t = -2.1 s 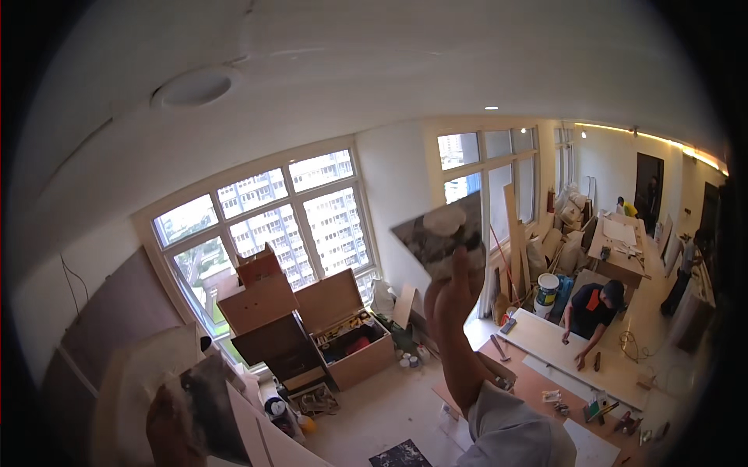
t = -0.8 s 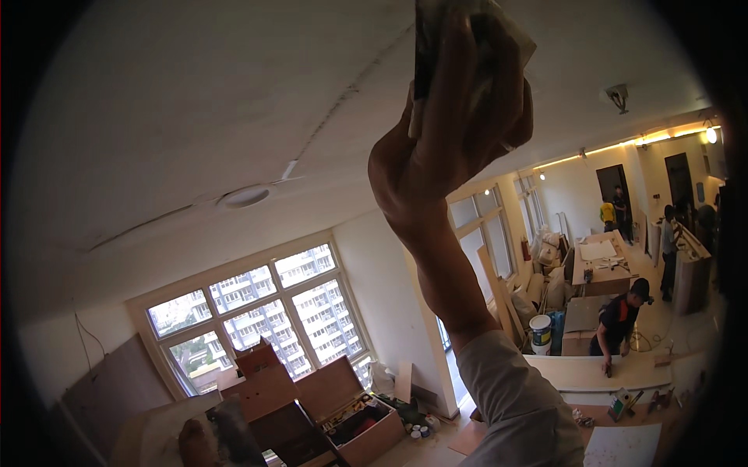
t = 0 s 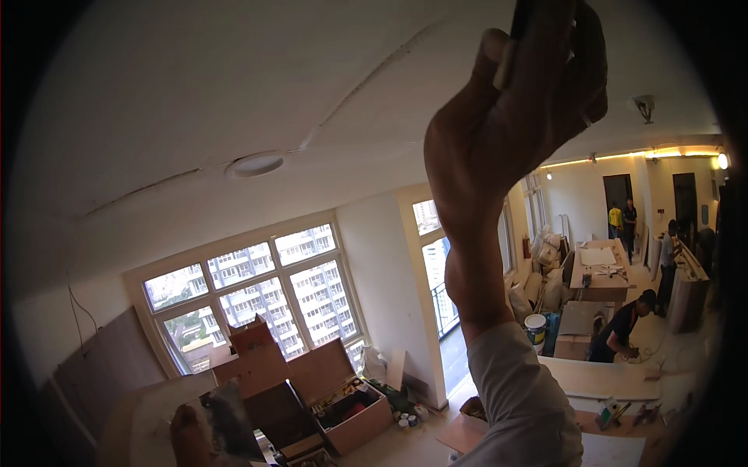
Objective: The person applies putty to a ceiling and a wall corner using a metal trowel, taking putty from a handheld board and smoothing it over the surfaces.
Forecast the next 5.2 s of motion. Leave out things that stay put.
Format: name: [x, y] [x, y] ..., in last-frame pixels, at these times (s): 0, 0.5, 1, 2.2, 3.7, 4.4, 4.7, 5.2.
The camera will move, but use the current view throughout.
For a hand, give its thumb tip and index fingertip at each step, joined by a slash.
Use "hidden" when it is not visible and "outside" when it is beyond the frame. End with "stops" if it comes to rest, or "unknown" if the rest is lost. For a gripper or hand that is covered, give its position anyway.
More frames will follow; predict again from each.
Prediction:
metal putty scraper with pale handle: [528, 26] [364, 114] [541, 93] [483, 86] [342, 148] [313, 181] [346, 179] [332, 156]
wide dark putty-stained metal scraper: [228, 420] [227, 425] [230, 425] [236, 430] [238, 432] [235, 437] [230, 433] [223, 435]
left hand: [190, 408]/[200, 405] [185, 408]/[198, 407] [189, 407]/[203, 406] [194, 412]/[207, 410] [202, 409]/[212, 408] [198, 418]/[210, 417] [192, 409]/[204, 407] [188, 417]/[194, 410]
right hand: [492, 30]/outside [336, 130]/[330, 105] [486, 98]/[539, 41] [435, 92]/[472, 40] [324, 159]/[305, 147] [307, 193]/[294, 177] [330, 191]/[322, 174] [319, 160]/[306, 152]

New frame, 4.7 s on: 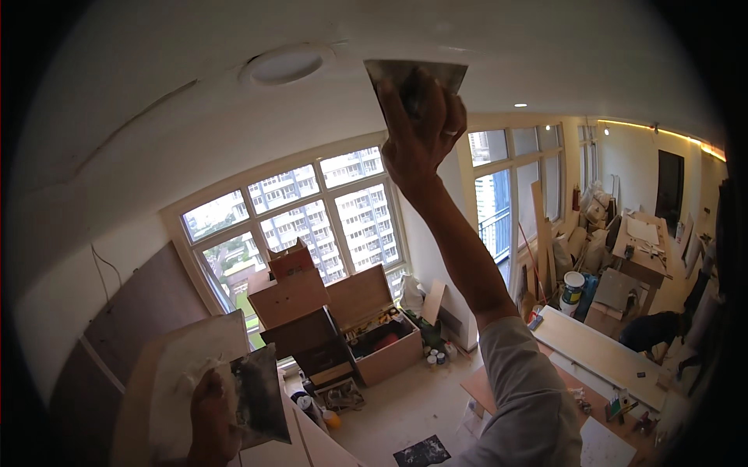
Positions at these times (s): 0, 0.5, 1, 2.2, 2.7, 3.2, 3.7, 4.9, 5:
metal putty scraper with pale handle: [414, 89] [393, 60] [446, 86] hidden hidden hidden hidden hidden hidden
wide dark putty-stained metal scraper: [255, 397] [246, 400] [255, 396] [255, 385] [257, 385] [255, 381] [265, 393] stops
right hand: [390, 103]/[380, 80] [374, 65]/[357, 52] [427, 103]/[424, 74] unknown

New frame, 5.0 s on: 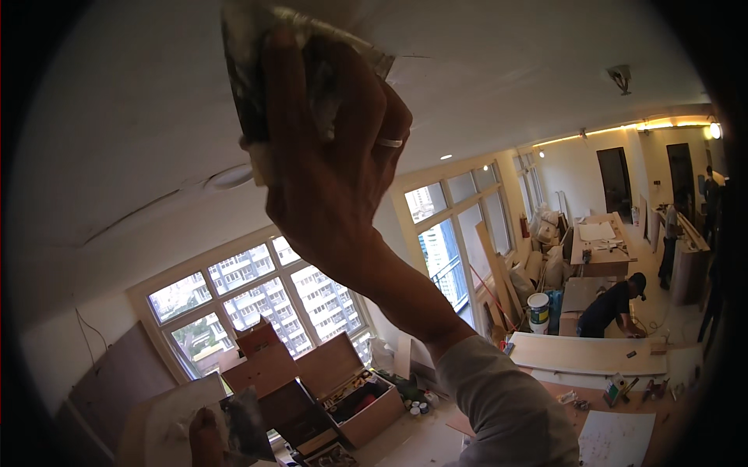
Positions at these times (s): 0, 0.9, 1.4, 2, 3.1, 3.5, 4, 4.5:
metal putty scraper with pale handle: [298, 76] [526, 99] [244, 89] [505, 100] [265, 128] [468, 122] [440, 143] [404, 77]
right hand: [282, 108]/[308, 34] [517, 103]/[537, 84] [240, 134]/[233, 40] [514, 98]/[504, 93] [264, 156]/[279, 97] [475, 115]/[469, 110] [437, 139]/[448, 126] [349, 99]/[405, 64]

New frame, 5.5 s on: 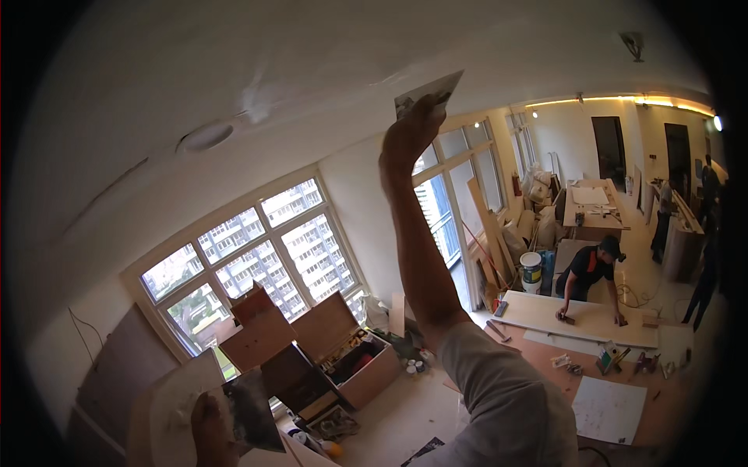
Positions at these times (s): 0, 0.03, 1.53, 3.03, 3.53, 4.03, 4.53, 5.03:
metal putty scraper with pale handle: [428, 97] [429, 94] [280, 75] [268, 73] [226, 347] [200, 389] [190, 396] [199, 390]
wide dark putty-stained metal scraper: [248, 412] [248, 413] [246, 414] [249, 413] [152, 375] [136, 384] [140, 384] [143, 384]
left hand: [207, 398]/[219, 394] [210, 398]/[222, 394] [204, 399]/[216, 396] [210, 397]/[219, 395] [124, 387]/[127, 377] [111, 393]/[113, 383] [114, 391]/[118, 383] [119, 389]/[121, 382]
right hand: [416, 93]/[426, 83] [438, 87]/[436, 84] [270, 86]/[309, 29] [252, 70]/[294, 34] [240, 339]/[218, 342] [200, 387]/[192, 394] [191, 388]/[186, 396] [198, 382]/[193, 384]

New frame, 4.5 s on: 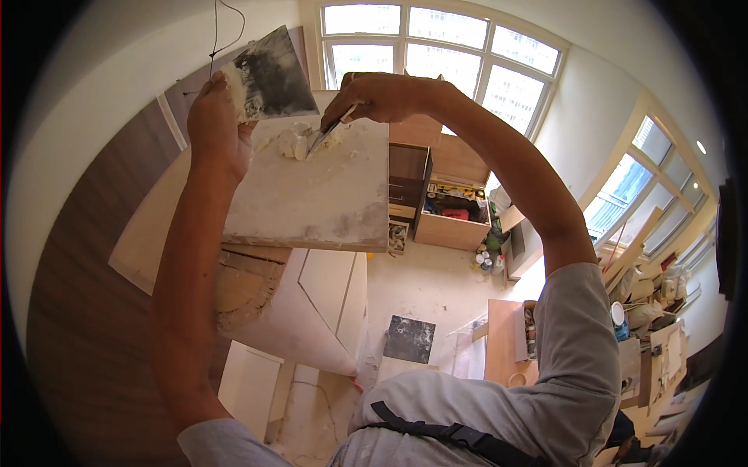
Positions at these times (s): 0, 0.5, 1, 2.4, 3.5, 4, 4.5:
metal putty scraper with pale handle: [330, 128] [348, 129] [393, 82] [474, 325] [469, 326] [486, 324] [481, 338]
wide dark putty-stained metal scraper: [269, 79] [276, 80] [251, 71] [444, 321] [426, 318] [439, 324] [443, 338]
left hand: [219, 74]/[234, 66] [229, 73]/[239, 66] [205, 80]/[214, 70] [429, 318]/[436, 316] [413, 320]/[412, 313] [420, 311]/[427, 308] [431, 315]/[438, 315]
right hand: [342, 120]/[324, 126] [359, 119]/[346, 118] [410, 74]/[397, 75] [478, 343]/[478, 324] [484, 340]/[470, 326] [494, 336]/[489, 326] [490, 357]/[482, 347]

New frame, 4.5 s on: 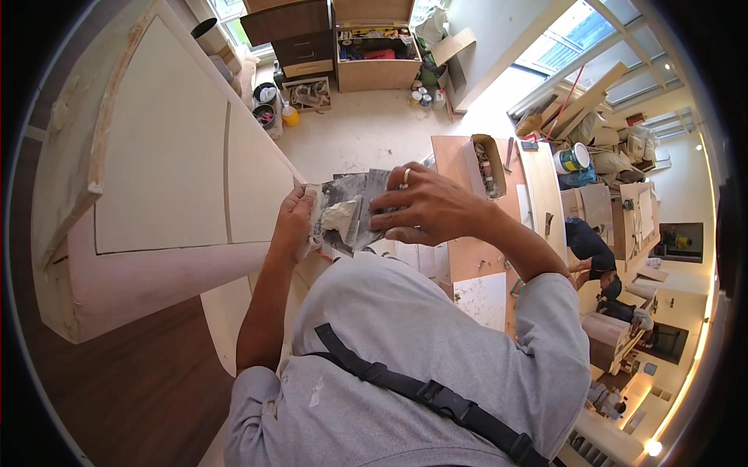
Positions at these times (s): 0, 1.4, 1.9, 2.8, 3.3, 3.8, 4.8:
metal putty scraper with pale handle: [370, 210] [432, 186] [442, 215] [470, 208] [432, 211] [423, 194] [431, 191]
wide dark putty-stained metal scraper: [335, 212] [359, 177] [364, 162] [397, 181] [391, 196] [381, 196] [362, 165]
left hand: [310, 187]/[321, 184] [356, 174]/[360, 165] [365, 159]/[368, 155] [384, 147]/[395, 147] [385, 159]/[395, 163] [382, 163]/[392, 166] [340, 149]/[354, 144]
right hand: [390, 237]/[376, 224] [442, 201]/[431, 189] [443, 224]/[433, 216] [478, 217]/[483, 201] [454, 228]/[425, 217] [443, 214]/[417, 203] [449, 183]/[440, 181]

